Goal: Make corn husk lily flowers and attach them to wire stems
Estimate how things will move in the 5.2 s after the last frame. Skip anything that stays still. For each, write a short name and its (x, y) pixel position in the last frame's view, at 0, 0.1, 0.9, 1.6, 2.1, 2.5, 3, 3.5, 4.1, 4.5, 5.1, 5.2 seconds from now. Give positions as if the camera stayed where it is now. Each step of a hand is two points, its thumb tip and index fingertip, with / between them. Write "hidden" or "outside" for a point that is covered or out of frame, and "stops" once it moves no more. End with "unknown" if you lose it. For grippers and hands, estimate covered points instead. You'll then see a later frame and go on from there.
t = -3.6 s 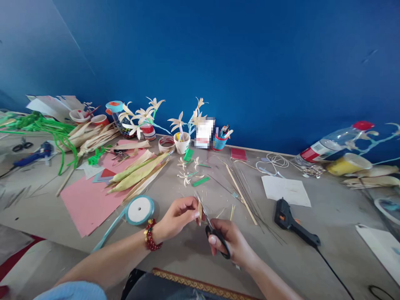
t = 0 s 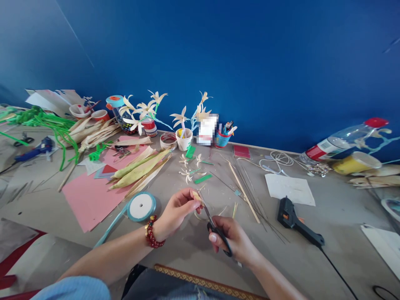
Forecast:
small corn husk petal: (197, 197) (197, 197) (198, 198) (199, 201) (199, 200) (200, 201) (201, 201) (201, 201) (201, 202) (202, 206) stops

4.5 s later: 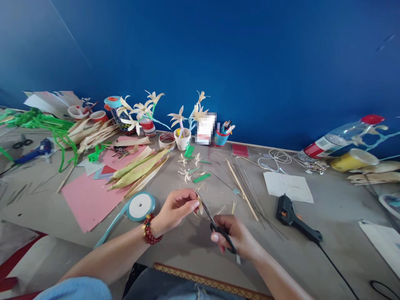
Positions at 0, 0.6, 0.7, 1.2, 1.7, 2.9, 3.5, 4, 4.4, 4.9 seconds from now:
black-handled scissors: (214, 225) (215, 225) (215, 225) (224, 216) (264, 228) (305, 214) stops
small corn husk petal: (200, 204) (200, 205) (200, 205) (200, 204) (204, 206) (215, 214) (222, 197) (218, 195) (223, 202) (230, 204)
left hand: (200, 201)/(196, 211) (199, 201)/(196, 211) (199, 201)/(196, 211) (198, 200)/(195, 208) (203, 205)/(200, 209) (206, 204)/(202, 206) (220, 191)/(217, 197) (212, 185)/(213, 194) (213, 195)/(215, 194) (214, 206)/(219, 190)
right hand: (212, 236)/(223, 236) (211, 235)/(220, 239) (211, 234)/(221, 239) (215, 224)/(228, 225) (260, 235)/(268, 239) (225, 207)/(227, 214) (228, 197)/(227, 205) (224, 199)/(221, 202) (238, 214)/(230, 210) (240, 204)/(237, 205)

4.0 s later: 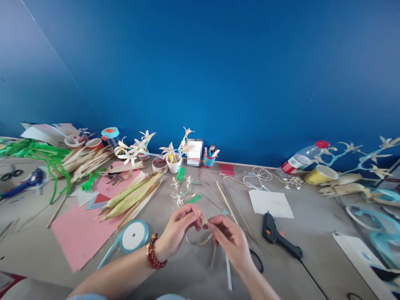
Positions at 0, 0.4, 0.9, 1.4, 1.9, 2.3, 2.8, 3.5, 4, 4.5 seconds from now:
small corn husk petal: (205, 221) (208, 229) (214, 230) (208, 242) (210, 227) (211, 216) (214, 223) (211, 237) (212, 226) (211, 237)
wooden stick: (226, 203) (226, 203) (226, 203) (226, 203) (228, 207) (233, 206) (209, 222) (213, 234) (212, 226) (214, 234)
left hand: (198, 212)/(200, 221) (198, 223)/(201, 221) (201, 232)/(205, 217) (201, 242)/(202, 245) (205, 228)/(204, 233) (205, 217)/(202, 222) (206, 224)/(206, 230) (208, 237)/(209, 240) (205, 227)/(204, 229) (206, 232)/(205, 235)
right hand: (210, 225)/(209, 227) (222, 238)/(215, 236) (222, 230)/(219, 231) (216, 236)/(217, 239) (235, 214)/(235, 218) (238, 214)/(236, 210) (211, 226)/(213, 241) (216, 236)/(222, 264) (213, 229)/(212, 245) (221, 237)/(230, 268)

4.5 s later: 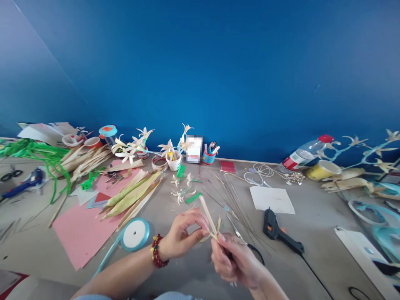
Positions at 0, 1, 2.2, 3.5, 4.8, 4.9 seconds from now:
small corn husk petal: (212, 235) (211, 223) (209, 229) (208, 229) (203, 209) (204, 210)
wooden stick: (214, 232) (222, 219) (230, 245) (220, 220) (237, 202) (232, 197)
left hand: (207, 230)/(206, 233) (209, 228)/(208, 226) (207, 232)/(206, 236) (205, 226)/(203, 226) (198, 210)/(195, 211) (198, 211)/(195, 213)
right hand: (222, 235)/(231, 265) (211, 223)/(216, 226) (233, 243)/(249, 280) (211, 227)/(217, 232) (241, 205)/(235, 220) (234, 200)/(233, 205)

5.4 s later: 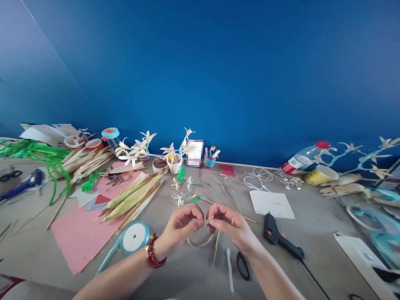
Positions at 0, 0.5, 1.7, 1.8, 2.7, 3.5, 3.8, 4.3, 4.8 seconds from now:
small corn husk petal: (207, 222) (209, 220) (210, 213) (210, 214) (211, 221) (211, 221) (209, 219) stops
left hand: (202, 222)/(202, 225) (210, 222)/(207, 225) (202, 217)/(203, 218) (205, 214)/(204, 216) (207, 222)/(204, 222) (207, 222)/(205, 223) (205, 217)/(207, 219) (204, 216)/(202, 221) (203, 213)/(200, 221)
right hand: (210, 219)/(211, 222) (210, 218)/(215, 222) (216, 221)/(212, 210) (214, 215)/(213, 213) (213, 213)/(219, 219) (211, 214)/(215, 218) (212, 213)/(215, 215) stops

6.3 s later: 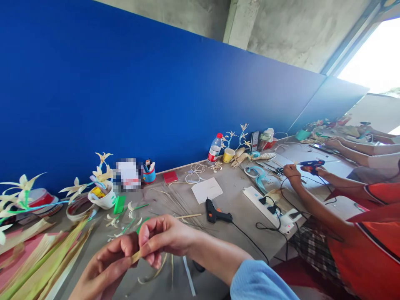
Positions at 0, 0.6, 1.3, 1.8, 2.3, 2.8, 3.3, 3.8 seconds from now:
small corn husk petal: (136, 257) (139, 246) (138, 240) (139, 236) (138, 241) stops
left hand: (129, 255)/(131, 263) (134, 248)/(133, 251) (130, 245)/(129, 251) (132, 239)/(135, 240) (130, 246)/(130, 250) (135, 245)/(134, 248) (129, 250)/(129, 254) (133, 247)/(133, 249)
right hand: (144, 254)/(143, 247) (142, 244)/(147, 239) (146, 226)/(155, 228) (141, 231)/(148, 231) (140, 235)/(149, 233) (138, 241)/(146, 237) (145, 230)/(152, 231) (141, 235)/(150, 235)

